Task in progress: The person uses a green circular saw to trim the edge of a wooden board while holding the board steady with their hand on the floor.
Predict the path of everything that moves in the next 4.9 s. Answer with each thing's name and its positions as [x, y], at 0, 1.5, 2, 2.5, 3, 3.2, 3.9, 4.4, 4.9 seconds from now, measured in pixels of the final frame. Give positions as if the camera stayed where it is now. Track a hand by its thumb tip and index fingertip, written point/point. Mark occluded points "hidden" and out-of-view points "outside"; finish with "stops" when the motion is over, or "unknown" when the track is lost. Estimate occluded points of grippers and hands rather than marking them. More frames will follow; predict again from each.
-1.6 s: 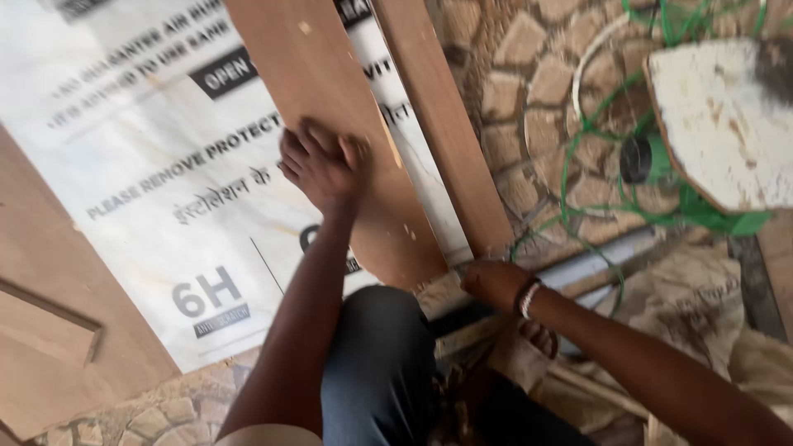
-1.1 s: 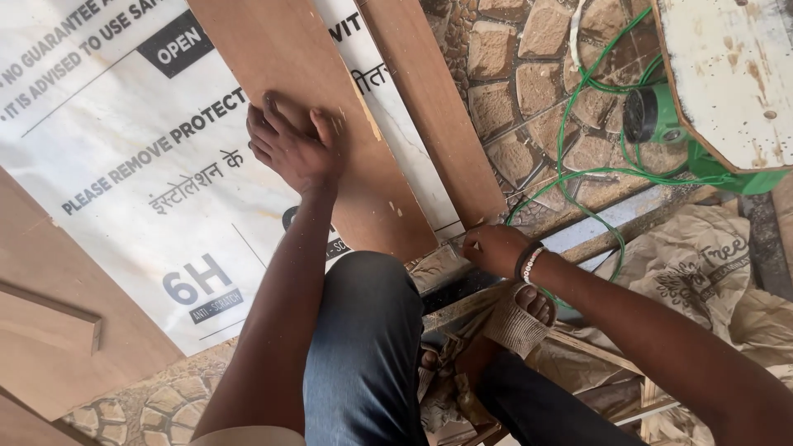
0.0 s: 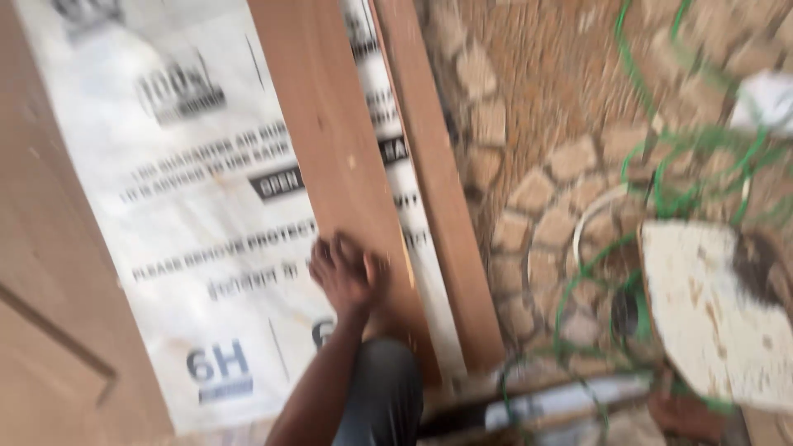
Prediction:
green circular saw with wooden base plate: [706, 320] [619, 302] [530, 407] [514, 405] [516, 402] [508, 383] [513, 406] stops
right hand: [715, 357]/[673, 335] [674, 370]/[667, 327] outside outside outside [537, 439]/[519, 421] outside outside outside

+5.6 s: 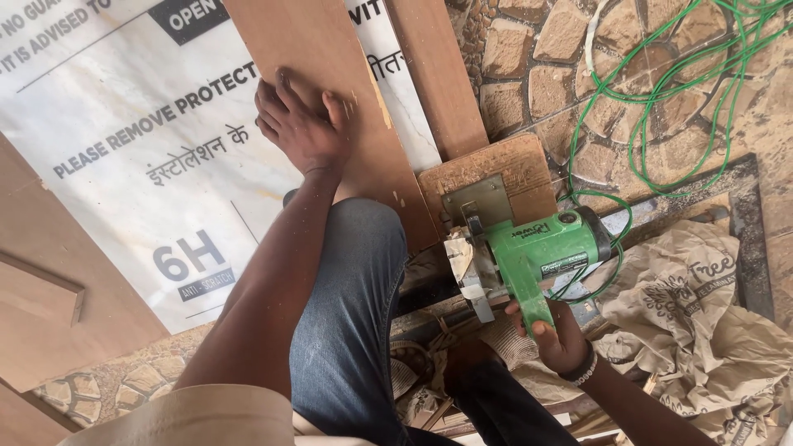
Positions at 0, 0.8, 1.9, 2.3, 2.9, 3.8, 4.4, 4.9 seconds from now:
green circular saw with wooden base plate: [511, 242] [508, 238] [505, 229] [504, 227] [503, 223] [501, 214] [498, 212] [496, 209]
right hand: [540, 326]/[510, 312] [537, 320]/[511, 313] [529, 310]/[507, 305] [527, 309]/[506, 305] [526, 304]/[505, 302] [526, 299]/[505, 297] [520, 288]/[500, 289] [517, 281]/[498, 285]

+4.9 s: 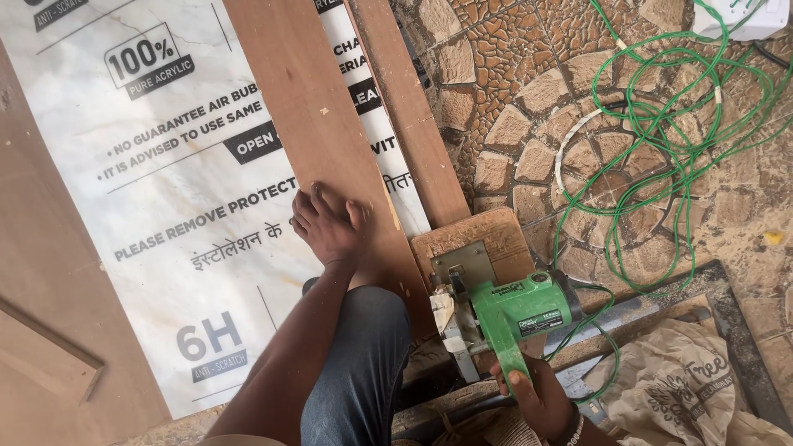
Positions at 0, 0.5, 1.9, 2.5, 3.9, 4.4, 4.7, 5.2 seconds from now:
green circular saw with wooden base plate: [491, 299] [490, 295] [487, 288] [486, 282] [504, 326] [498, 311] [494, 302] [489, 293]
left hand: [351, 203]/[314, 182] [353, 204]/[314, 183] [352, 202]/[312, 185] [403, 238]/[397, 215] [531, 416]/[543, 404] [524, 397]/[538, 384] [519, 387]/[532, 375] [511, 368]/[530, 356]
right hand: [512, 368]/[496, 372] [512, 362]/[495, 367] [505, 355]/[490, 359] [504, 354]/[488, 354] [544, 422]/[534, 395] [533, 407]/[526, 385] [526, 393]/[520, 380] [516, 370]/[507, 372]

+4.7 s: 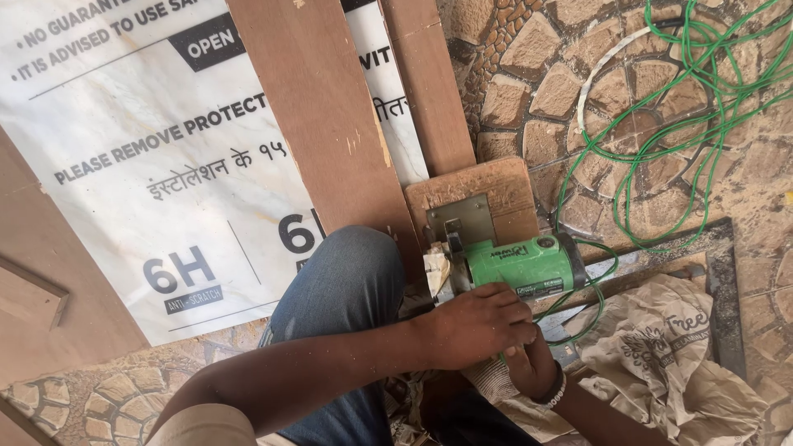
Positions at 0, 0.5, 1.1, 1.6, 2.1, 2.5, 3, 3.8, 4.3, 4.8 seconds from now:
green circular saw with wooden base plate: [489, 256] [486, 249] [483, 233] [482, 229] [483, 228] [484, 221] [481, 212] [476, 197] [473, 190] [472, 183]
left hand: [509, 351]/[524, 341] [502, 332]/[524, 323] [489, 323]/[519, 306] [490, 312]/[518, 278] [337, 89]/[306, 63] stops
right hand: [510, 347]/[505, 332] [505, 330]/[494, 329] [501, 322]/[485, 316] [499, 317]/[478, 301] [502, 308]/[476, 303] [505, 301]/[478, 292] [503, 292]/[472, 288] [498, 276]/[468, 274] [496, 269]/[465, 269] [497, 262]/[464, 261]

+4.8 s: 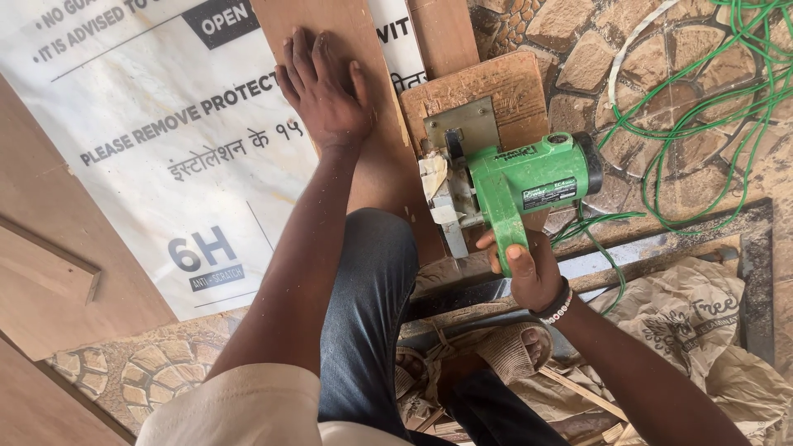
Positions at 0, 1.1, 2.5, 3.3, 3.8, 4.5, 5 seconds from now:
green circular saw with wooden base plate: [493, 165] [489, 148] [479, 125] [479, 106] [478, 97] [475, 85] [473, 78]
right hand: [518, 246]/[483, 245] [514, 228]/[480, 230] [508, 204]/[475, 212] [504, 181]/[470, 193] [501, 173]/[468, 185] [497, 161]/[465, 175] [494, 152]/[462, 167]

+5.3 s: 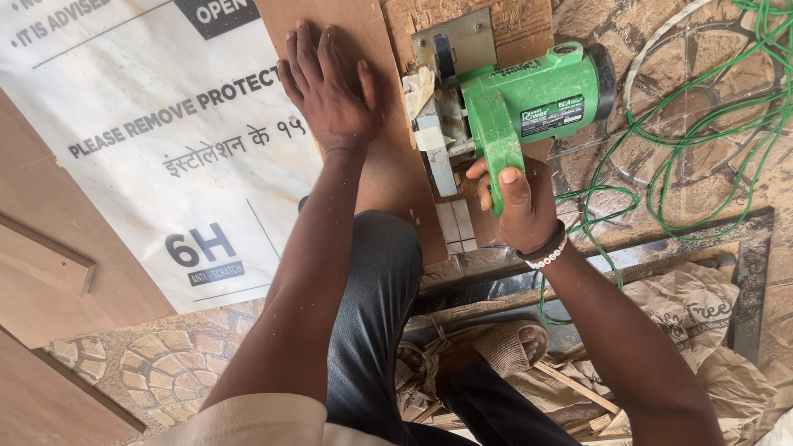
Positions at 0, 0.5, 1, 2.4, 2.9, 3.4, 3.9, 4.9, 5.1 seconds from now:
green circular saw with wooden base plate: [491, 87] [488, 78] [488, 69] [482, 49] [482, 39] [478, 29] [474, 12] outside outside
right hand: [511, 172]/[474, 177] [510, 161]/[472, 168] [509, 151]/[471, 161] [506, 128]/[467, 141] [506, 117]/[465, 135] [501, 109]/[462, 128] [499, 98]/[462, 122] [498, 61]/[459, 92] [494, 54]/[455, 87]

